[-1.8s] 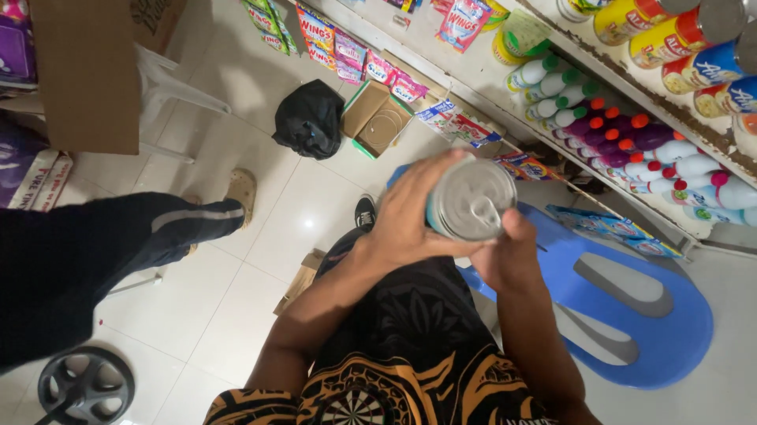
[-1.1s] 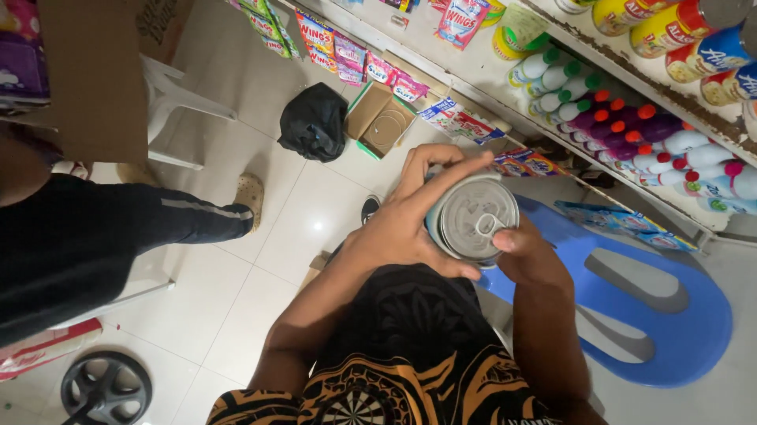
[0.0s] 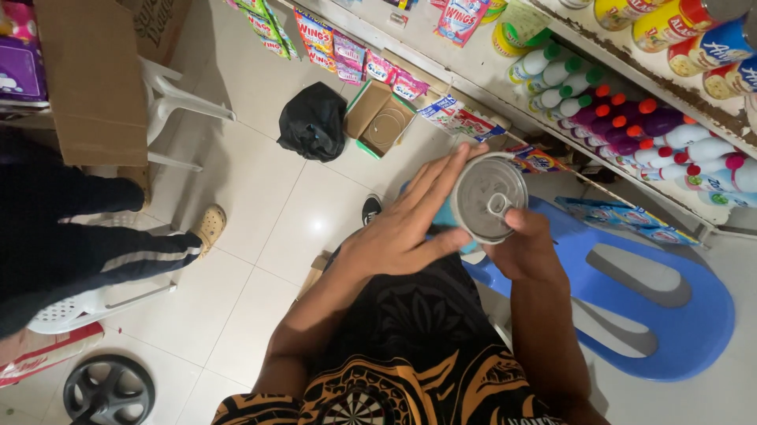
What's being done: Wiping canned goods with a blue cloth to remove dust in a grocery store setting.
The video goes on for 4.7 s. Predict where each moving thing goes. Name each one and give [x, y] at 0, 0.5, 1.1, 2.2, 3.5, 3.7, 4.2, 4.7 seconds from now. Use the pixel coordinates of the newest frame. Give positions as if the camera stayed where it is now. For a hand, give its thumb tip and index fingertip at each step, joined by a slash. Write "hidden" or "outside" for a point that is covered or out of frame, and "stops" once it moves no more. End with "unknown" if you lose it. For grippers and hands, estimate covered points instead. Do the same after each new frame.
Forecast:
green pull-tab can: [485, 203] [494, 221] [474, 225] [466, 222] [461, 223] [463, 218] [470, 212] [473, 213]
blue and grey striped cloth: [447, 216] [458, 235] [432, 235] [424, 240] [417, 238] [422, 229] [429, 220] [431, 218]
left hand: [473, 236]/[468, 147] [506, 269]/[497, 165] [486, 277]/[485, 175] [480, 272]/[477, 174] [476, 277]/[478, 170] [479, 270]/[473, 162] [487, 261]/[460, 158] [483, 264]/[452, 162]
right hand: [514, 218]/[479, 177] [520, 238]/[491, 195] [496, 245]/[470, 203] [493, 230]/[458, 200] [500, 230]/[457, 198] [507, 223]/[460, 196] [524, 212]/[466, 192] [525, 210]/[469, 186]

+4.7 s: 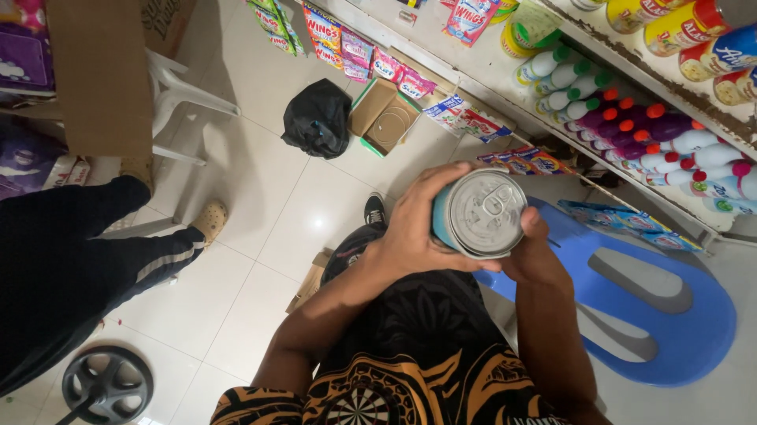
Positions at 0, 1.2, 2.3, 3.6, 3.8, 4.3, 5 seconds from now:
green pull-tab can: [481, 215] [475, 210] [471, 197] [477, 194] [479, 197] [478, 201] [495, 193]
blue and grey striped cloth: [440, 218] [440, 225] [445, 217] [452, 238] [457, 246] [453, 244] [468, 216]
left hand: [492, 266]/[463, 163] [492, 245]/[464, 161] [492, 240]/[462, 142] [496, 246]/[442, 121] [482, 263]/[449, 130] [425, 195]/[454, 126] [468, 210]/[454, 136]
right hand: [534, 213]/[477, 188] [511, 207]/[472, 187] [528, 190]/[457, 181] [514, 222]/[505, 184] [525, 225]/[504, 196] [528, 228]/[515, 161] [511, 230]/[530, 156]

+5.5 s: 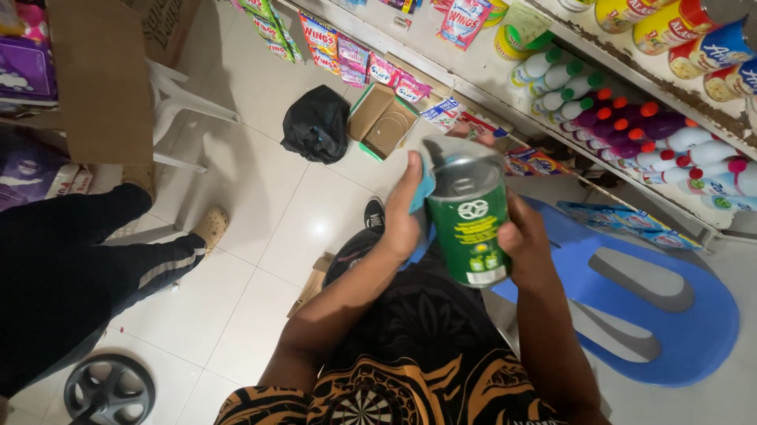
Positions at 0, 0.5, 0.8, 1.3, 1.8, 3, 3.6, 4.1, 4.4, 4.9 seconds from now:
green pull-tab can: [471, 222] [539, 203] [533, 201] [541, 192] [542, 206] [551, 204] [549, 205] [560, 206] [513, 223] [506, 225]
blue and grey striped cloth: [422, 201] [415, 183] [431, 190] [453, 206] [453, 214] [449, 200] [443, 200] [446, 206] [436, 206] [436, 206]
left hand: [419, 150]/[438, 140] [389, 133]/[412, 142] [411, 137]/[436, 136] [422, 152]/[473, 163] [430, 166]/[464, 172] [420, 150]/[440, 187] [414, 148]/[437, 179] [408, 165]/[428, 192] [428, 161]/[456, 183] [437, 165]/[454, 195]
right hand: [500, 227]/[474, 199] [577, 263]/[526, 206] [517, 240]/[526, 154] [501, 204]/[577, 146] [481, 239]/[540, 211] [493, 231]/[545, 193] [499, 234]/[521, 217] [497, 225]/[577, 174] [450, 258]/[548, 185] [444, 258]/[539, 187]

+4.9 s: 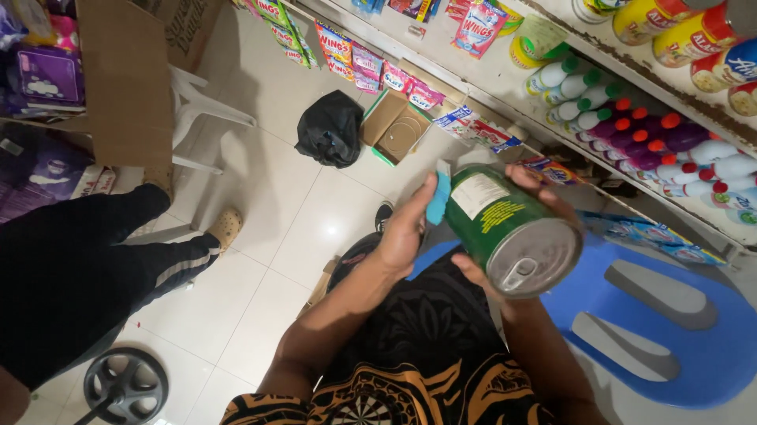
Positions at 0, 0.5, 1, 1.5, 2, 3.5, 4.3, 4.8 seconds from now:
green pull-tab can: [510, 229] [505, 225] [509, 233] [517, 230] [517, 230] [485, 214] [503, 200] [500, 219]
blue and grey striped cloth: [439, 210] [417, 209] [423, 211] [430, 217] [431, 216] [466, 186] [426, 201] [426, 207]
left hand: [440, 170]/[457, 199] [402, 160]/[429, 183] [413, 167]/[434, 205] [418, 167]/[435, 199] [422, 182]/[436, 203] [460, 245]/[468, 190] [392, 219]/[409, 251] [404, 205]/[421, 206]
right hand: [448, 262]/[543, 191] [455, 254]/[536, 184] [459, 267]/[546, 194] [477, 267]/[548, 190] [468, 269]/[538, 183] [457, 215]/[482, 165] [466, 221]/[516, 175] [465, 251]/[507, 202]

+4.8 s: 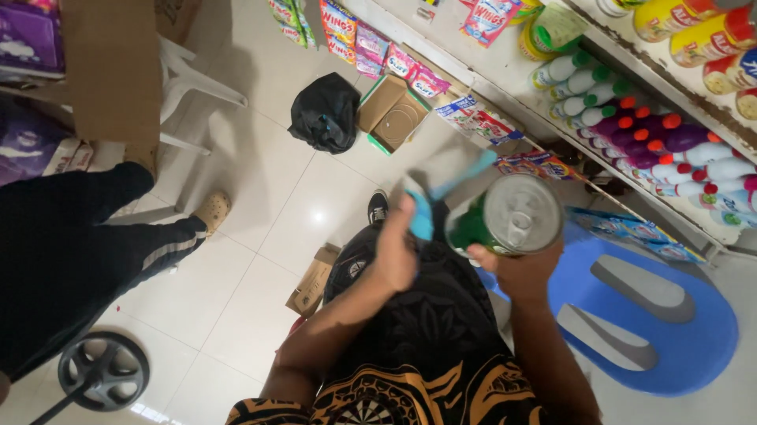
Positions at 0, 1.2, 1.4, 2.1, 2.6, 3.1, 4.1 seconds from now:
green pull-tab can: [509, 221] [481, 235] [475, 218] [508, 203] [534, 206] [530, 248] [518, 231]
blue and grey striped cloth: [433, 204] [444, 213] [435, 207] [461, 223] [456, 232] [454, 241] [453, 206]
left hand: [411, 201]/[428, 202] [426, 213]/[470, 184] [416, 210]/[451, 182] [452, 216]/[479, 179] [442, 197]/[468, 198] [444, 194]/[487, 204] [449, 207]/[457, 226]
right hand: [471, 251]/[517, 203] [492, 274]/[515, 202] [445, 272]/[493, 186] [493, 240]/[553, 183] [480, 211]/[593, 188] [504, 236]/[584, 220] [472, 240]/[536, 186]

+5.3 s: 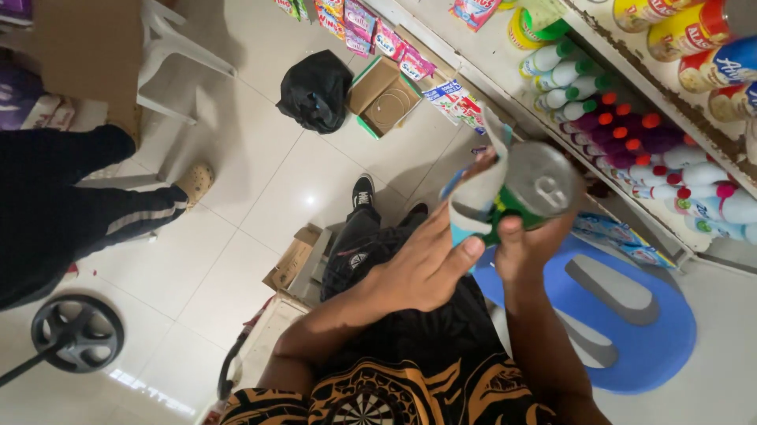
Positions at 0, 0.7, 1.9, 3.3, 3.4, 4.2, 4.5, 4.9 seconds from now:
green pull-tab can: [529, 191] [523, 173] [580, 207] [578, 213] [578, 211] [585, 204] [545, 205] [530, 196]
blue and grey striped cloth: [477, 195] [472, 188] [529, 182] [527, 191] [526, 193] [534, 190] [493, 183] [481, 175]
left hand: [482, 237]/[495, 178] [481, 223]/[480, 155] [539, 230]/[549, 186] [531, 236]/[547, 196] [524, 238]/[546, 201] [548, 220]/[551, 194] [497, 193]/[518, 188] [467, 177]/[496, 203]
right hand: [500, 226]/[561, 161] [510, 210]/[558, 145] [569, 242]/[616, 184] [613, 230]/[586, 180] [632, 225]/[604, 176] [583, 199]/[613, 173] [528, 219]/[592, 186] [497, 235]/[581, 180]

